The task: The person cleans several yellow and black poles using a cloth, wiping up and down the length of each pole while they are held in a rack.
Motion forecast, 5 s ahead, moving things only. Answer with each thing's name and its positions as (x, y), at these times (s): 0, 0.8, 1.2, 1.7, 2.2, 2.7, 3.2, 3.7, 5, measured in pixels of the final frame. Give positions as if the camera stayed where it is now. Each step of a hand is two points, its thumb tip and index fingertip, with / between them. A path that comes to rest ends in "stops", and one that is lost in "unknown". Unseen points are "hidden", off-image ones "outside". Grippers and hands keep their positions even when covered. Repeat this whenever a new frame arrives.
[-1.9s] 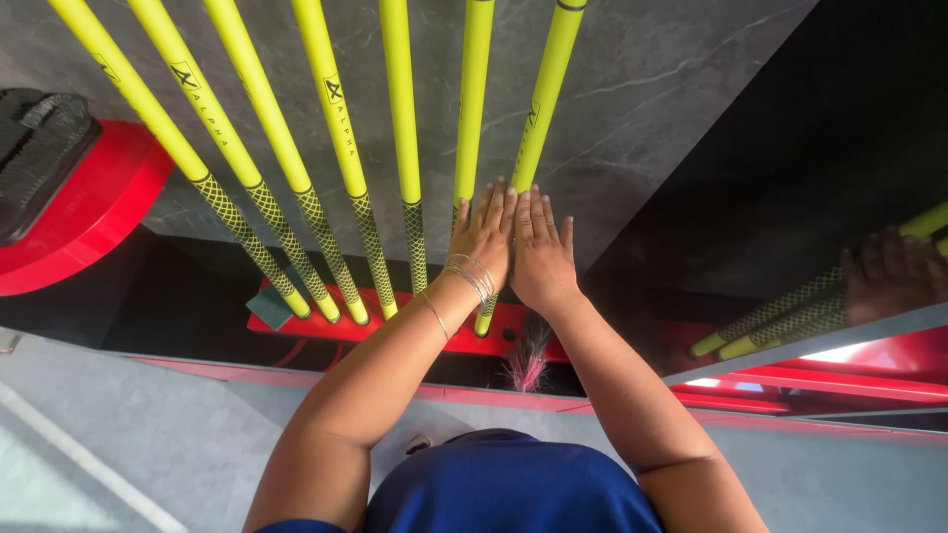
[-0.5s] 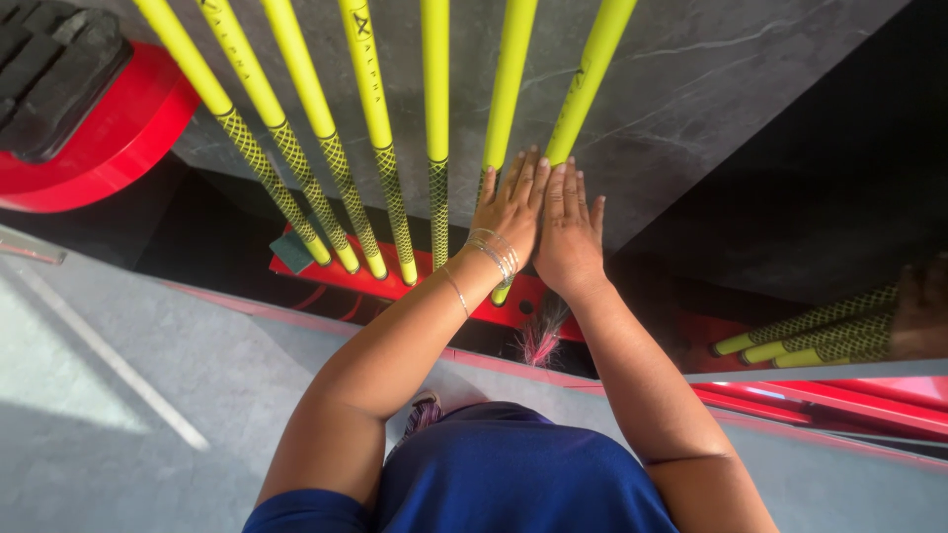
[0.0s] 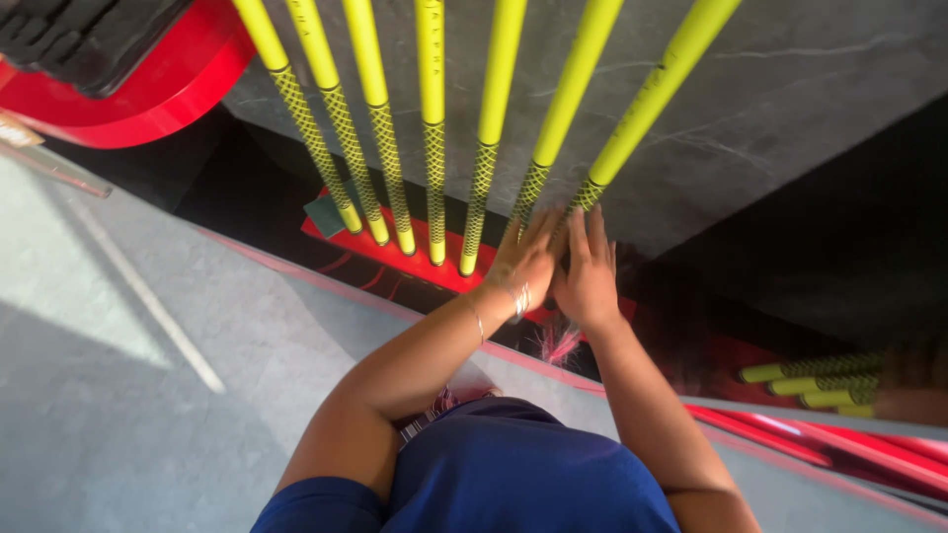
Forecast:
green scouring pad: (324, 216) (324, 216) (324, 216) (322, 189) (320, 265) (421, 335) (439, 364) (454, 377) (311, 198)
brown and pink feather duster: (558, 341) (558, 341) (541, 324) (522, 306) (504, 289) (586, 310) (607, 356) (591, 368) (383, 153)
left hand: (548, 264)/(566, 218) (336, 307)/(342, 267) (316, 232)/(313, 191) (312, 217)/(304, 191) (325, 255)/(313, 247) (416, 350)/(416, 333) (435, 382)/(437, 362) (471, 395)/(469, 370) (297, 229)/(294, 206)
right hand: (556, 264)/(582, 210) (498, 294)/(549, 289) unknown

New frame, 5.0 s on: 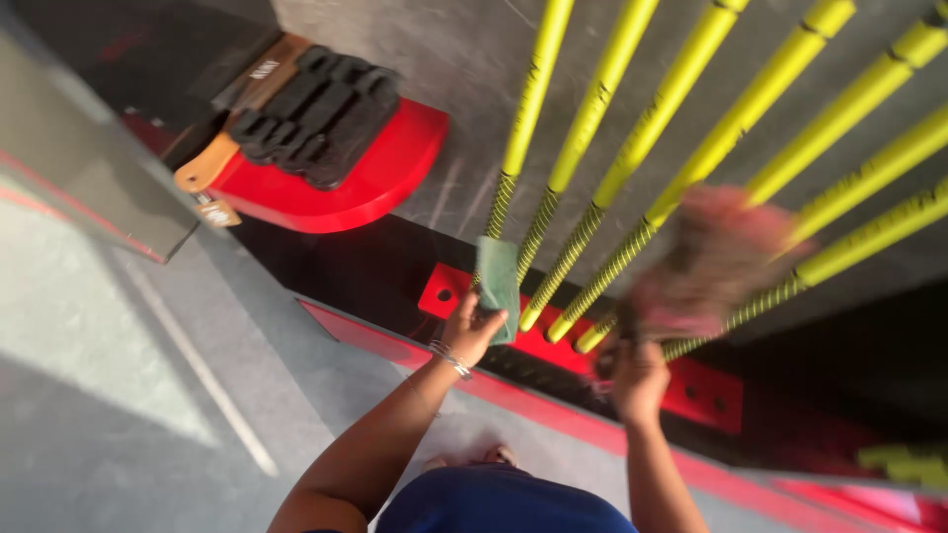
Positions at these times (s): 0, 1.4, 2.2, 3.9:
green scouring pad: (498, 286) (526, 184) outside outside
brown and pink feather duster: (699, 274) (327, 38) stops
yellow and black cue stick: (533, 96) (533, 96) (541, 37) (521, 33)
left hand: (504, 316)/(495, 294) (486, 184)/(492, 144) (556, 21)/(570, 42) outside/(567, 34)
right hand: (624, 342)/(620, 328) (541, 191)/(526, 181) outside outside

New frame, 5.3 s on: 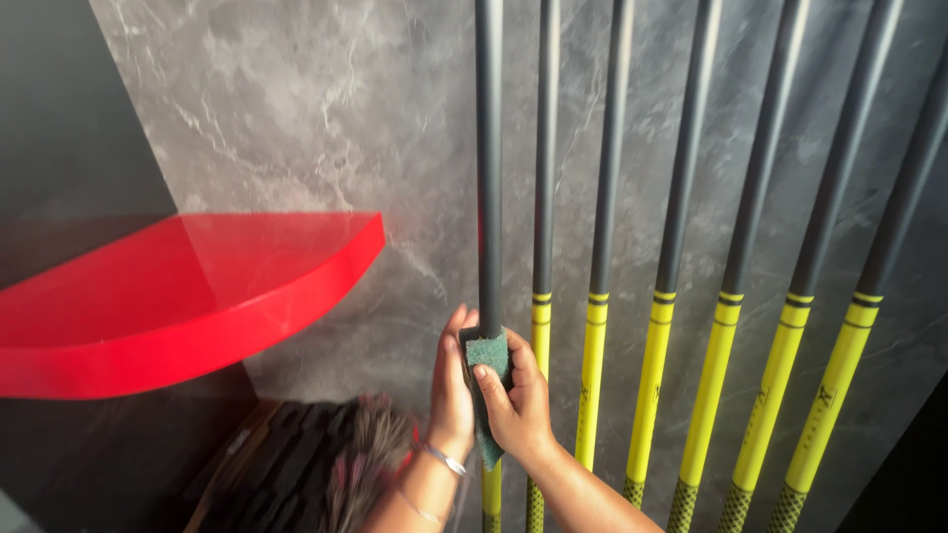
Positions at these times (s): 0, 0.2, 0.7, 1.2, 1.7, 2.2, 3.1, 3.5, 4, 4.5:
green scouring pad: (486, 378) (489, 412) (485, 403) (486, 517) (486, 470) (489, 516) outside (493, 450) outside (489, 465)
yellow and black cue stick: (490, 392) (487, 390) (487, 411) (480, 414) (489, 411) (484, 419) (488, 427) (496, 400) (489, 430) (495, 406)
left hand: (446, 338)/(469, 311) (479, 334)/(486, 314) (490, 341)/(487, 338) (473, 331)/(484, 335) (477, 336)/(497, 357) (471, 334)/(492, 345) (483, 336)/(500, 347) (492, 340)/(504, 356) (483, 343)/(501, 354) (493, 350)/(500, 343)
right hand: (478, 367)/(491, 331) (476, 400)/(487, 365) (474, 383)/(484, 346) (475, 497)/(480, 465) (477, 449)/(482, 420) (480, 489)/(482, 461) (482, 522)/(488, 493) (480, 438)/(489, 403) (477, 518)/(483, 492) (477, 440)/(486, 409)

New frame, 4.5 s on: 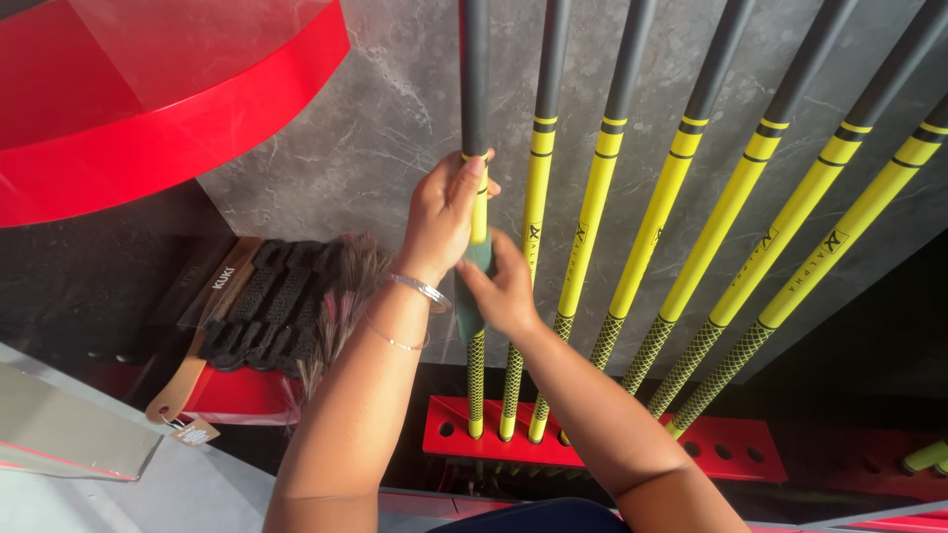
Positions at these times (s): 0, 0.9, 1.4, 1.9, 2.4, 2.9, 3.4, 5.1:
green scouring pad: (472, 289) (475, 263) (478, 259) (475, 315) (478, 315) (481, 276) (488, 384) (502, 120)
yellow and black cue stick: (478, 230) (481, 209) (486, 202) (488, 230) (487, 235) (491, 229) (488, 233) (504, 240)
left hand: (479, 161)/(487, 154) outside outside outside outside (493, 302)/(470, 245) (507, 200)/(507, 205) (489, 215)/(522, 235)
right hand: (460, 265)/(468, 233) (462, 241)/(471, 210) (468, 235)/(479, 203) (466, 300)/(472, 278) (469, 301)/(474, 279) (469, 282)/(479, 256) (478, 364)/(484, 344) (502, 62)/(512, 58)

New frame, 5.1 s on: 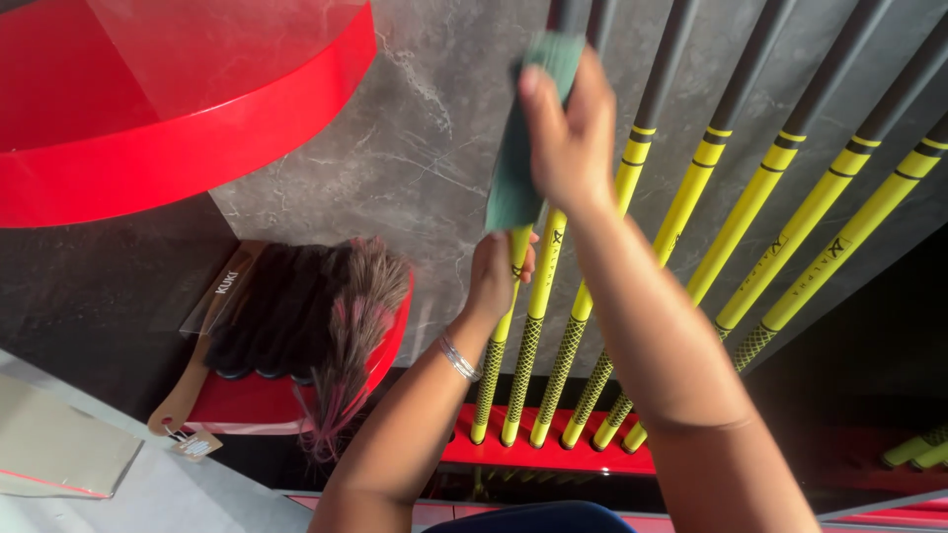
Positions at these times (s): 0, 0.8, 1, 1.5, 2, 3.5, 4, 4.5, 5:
green scouring pad: (526, 133) (582, 11) (543, 99) (506, 260) (493, 323) (486, 371) (477, 377) (489, 375) (487, 374)
yellow and black cue stick: (518, 252) (528, 260) (519, 257) (517, 234) (509, 251) (502, 264) (489, 235) (497, 204) (501, 216)
left hand: (500, 226)/(531, 247) (506, 237)/(550, 261) (488, 226)/(540, 249) (466, 224)/(509, 207) (515, 243)/(524, 233) (517, 241)/(521, 240) (507, 295)/(499, 290) (511, 291)/(507, 291) (513, 296)/(508, 295)
right hand: (530, 76)/(538, 73) outside (568, 16)/(550, 30) (505, 227)/(512, 207) (489, 292)/(495, 272) (479, 358)/(491, 337) (472, 353)/(485, 340) (482, 352)/(491, 328) (482, 354)/(493, 328)

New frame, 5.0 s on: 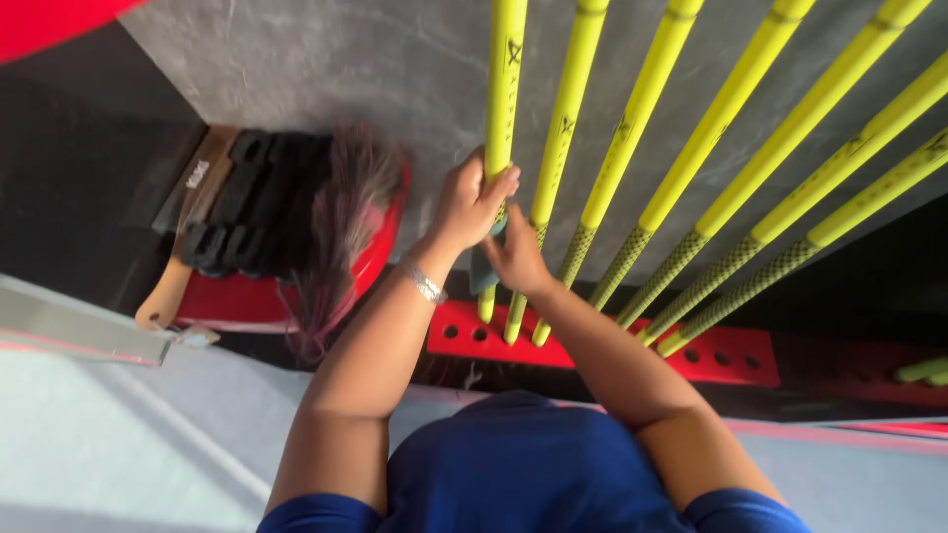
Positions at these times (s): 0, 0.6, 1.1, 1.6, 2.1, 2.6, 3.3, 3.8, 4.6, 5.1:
green scouring pad: (484, 261) (483, 262) (482, 270) (479, 263) (482, 299) (473, 259) (484, 302) (497, 238) (478, 304) (484, 251)
yellow and black cue stick: (507, 67) (504, 99) (506, 126) (502, 119) (501, 113) (506, 109) (505, 120) (496, 117) (477, 135) (482, 120)
left hand: (515, 174)/(510, 172) (514, 181)/(506, 178) (512, 195)/(505, 190) (513, 200)/(504, 191) (510, 198)/(497, 189) (513, 195)/(504, 185) (516, 198)/(506, 188) (513, 197)/(506, 194) (493, 197)/(492, 196) (495, 193)/(492, 194)
right hand: (480, 238)/(493, 211) (484, 241)/(493, 213) (486, 244)/(492, 213) (483, 232)/(493, 204) (475, 281)/(487, 262) (481, 215)/(491, 199) (477, 286)/(491, 267) (476, 238)/(492, 224) (465, 295)/(483, 291) (463, 252)/(482, 236)

